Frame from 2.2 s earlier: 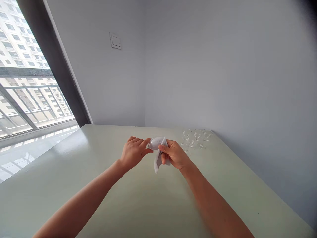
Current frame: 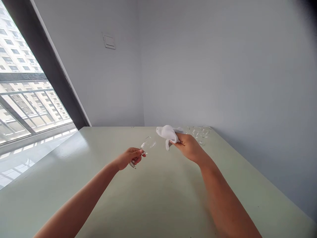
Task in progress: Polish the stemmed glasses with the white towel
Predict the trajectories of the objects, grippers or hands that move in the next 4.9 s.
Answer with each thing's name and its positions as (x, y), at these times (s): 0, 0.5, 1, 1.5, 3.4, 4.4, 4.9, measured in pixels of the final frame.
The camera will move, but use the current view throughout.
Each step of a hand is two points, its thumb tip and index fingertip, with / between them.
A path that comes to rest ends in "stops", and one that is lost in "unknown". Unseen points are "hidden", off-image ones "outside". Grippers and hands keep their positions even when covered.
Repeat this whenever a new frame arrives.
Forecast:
white towel: (167, 134) (156, 152) (154, 134) (152, 143) (147, 149) (153, 153) (152, 160)
clear stemmed glass: (145, 148) (154, 155) (148, 143) (145, 136) (140, 138) (136, 141) (132, 138)
left hand: (143, 150)/(144, 158) (149, 158)/(148, 159) (150, 144)/(153, 146) (145, 139)/(148, 138) (146, 142)/(145, 138) (150, 143)/(143, 138) (143, 139)/(132, 134)
right hand: (171, 144)/(167, 147) (161, 140)/(159, 148) (152, 151)/(145, 140) (150, 146)/(147, 146) (148, 156)/(142, 159) (159, 142)/(151, 145) (154, 146)/(150, 150)

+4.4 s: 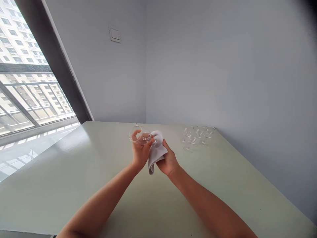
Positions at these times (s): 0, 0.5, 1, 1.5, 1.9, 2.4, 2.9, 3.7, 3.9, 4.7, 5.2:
white towel: (157, 151) (155, 157) (160, 146) (148, 168) (156, 171) (156, 171) (154, 167) (152, 167) (152, 167) (148, 161) (156, 143)
clear stemmed glass: (141, 138) (137, 134) (142, 134) (141, 133) (152, 138) (203, 146) (203, 141) (201, 142) stops
left hand: (154, 140)/(147, 135) (148, 136)/(136, 131) (152, 139)/(142, 133) (149, 136)/(140, 131) (156, 144)/(148, 136) (161, 158)/(160, 145) (146, 165)/(144, 152) (142, 161)/(140, 153) (140, 161)/(140, 153) (155, 158)/(151, 148) (164, 149)/(162, 140)
right hand: (163, 139)/(155, 142) (157, 143)/(153, 147) (153, 152)/(148, 145) (143, 166)/(144, 163) (157, 148)/(156, 150) (191, 153)/(191, 154) (198, 149)/(199, 152) (200, 152)/(200, 151) (171, 161)/(170, 156) (175, 160)/(173, 160) (173, 164)/(171, 165)

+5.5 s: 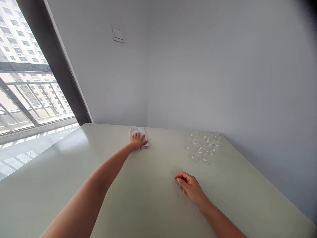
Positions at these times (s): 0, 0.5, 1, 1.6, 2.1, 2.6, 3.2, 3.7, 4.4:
white towel: (139, 138) (87, 142) (24, 173) (48, 195) (141, 197) (159, 194) (175, 139) (169, 147) (210, 204)
left hand: (147, 141)/(144, 135) (101, 141)/(94, 138) (50, 166)/(39, 162) (68, 194)/(67, 180) (151, 214)/(154, 186) (143, 192)/(143, 176) (142, 190)/(145, 181) (141, 188)/(144, 179) (144, 188)/(143, 180)
right hand: (177, 179)/(175, 180) (177, 179)/(176, 183) (176, 181)/(175, 183) (174, 184)/(172, 187) (172, 186)/(170, 189) (152, 209)/(150, 183) (166, 136)/(174, 134) (161, 149)/(165, 142) (203, 217)/(196, 191)

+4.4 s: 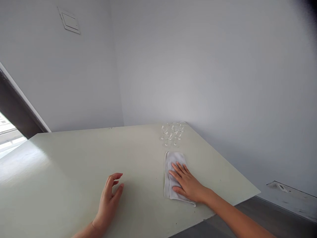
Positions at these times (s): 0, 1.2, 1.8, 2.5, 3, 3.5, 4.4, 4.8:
clear stemmed glass: (177, 136) (177, 136) (177, 136) (177, 136) (177, 136) (177, 135) (110, 149) (65, 150)
clear stemmed glass: (165, 136) (165, 136) (166, 134) (80, 138) (72, 139) stops
left hand: (122, 184)/(121, 177) (145, 161)/(146, 156) (171, 142)/(170, 139) (88, 141)/(87, 140) (81, 144)/(79, 142) (80, 149)/(74, 147) (114, 153)/(114, 151) (74, 150)/(73, 149)
right hand: (175, 189)/(169, 172) (159, 164)/(163, 169) (160, 164)/(163, 168) (160, 165)/(165, 170) (160, 165)/(165, 171) (174, 143)/(176, 141) (133, 162)/(132, 150) (158, 154)/(156, 148)

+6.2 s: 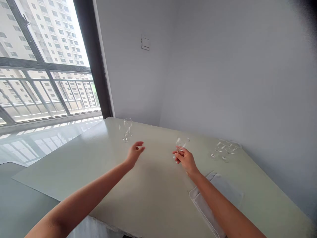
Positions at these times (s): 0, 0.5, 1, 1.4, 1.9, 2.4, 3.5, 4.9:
clear stemmed glass: (181, 147) (128, 143) (118, 138) stops
clear stemmed glass: (218, 149) (218, 149) (218, 149) (219, 148) (174, 150) (118, 150) (111, 146) (110, 146)
clear stemmed glass: (230, 151) (230, 151) (230, 151) (230, 151) (230, 151) (230, 151) (224, 150) (98, 157)
left hand: (142, 147)/(140, 143) (134, 146)/(133, 146) (125, 141)/(123, 141) (117, 147)/(113, 141) (159, 165)/(160, 162) (125, 150)/(125, 155) (112, 154)/(110, 144) (106, 160)/(108, 163)
right hand: (175, 154)/(175, 147) (177, 165)/(174, 161) (203, 165)/(202, 164) (210, 152)/(214, 150) (168, 160)/(169, 150) (178, 168)/(175, 158) (217, 153)/(220, 152) (209, 187)/(206, 181)

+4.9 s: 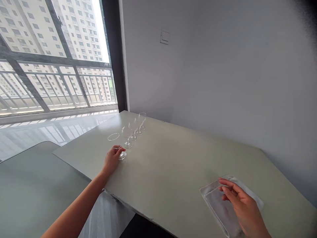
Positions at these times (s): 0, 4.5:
white towel: (229, 205) outside
right hand: (223, 187)/(219, 182) outside/(252, 223)

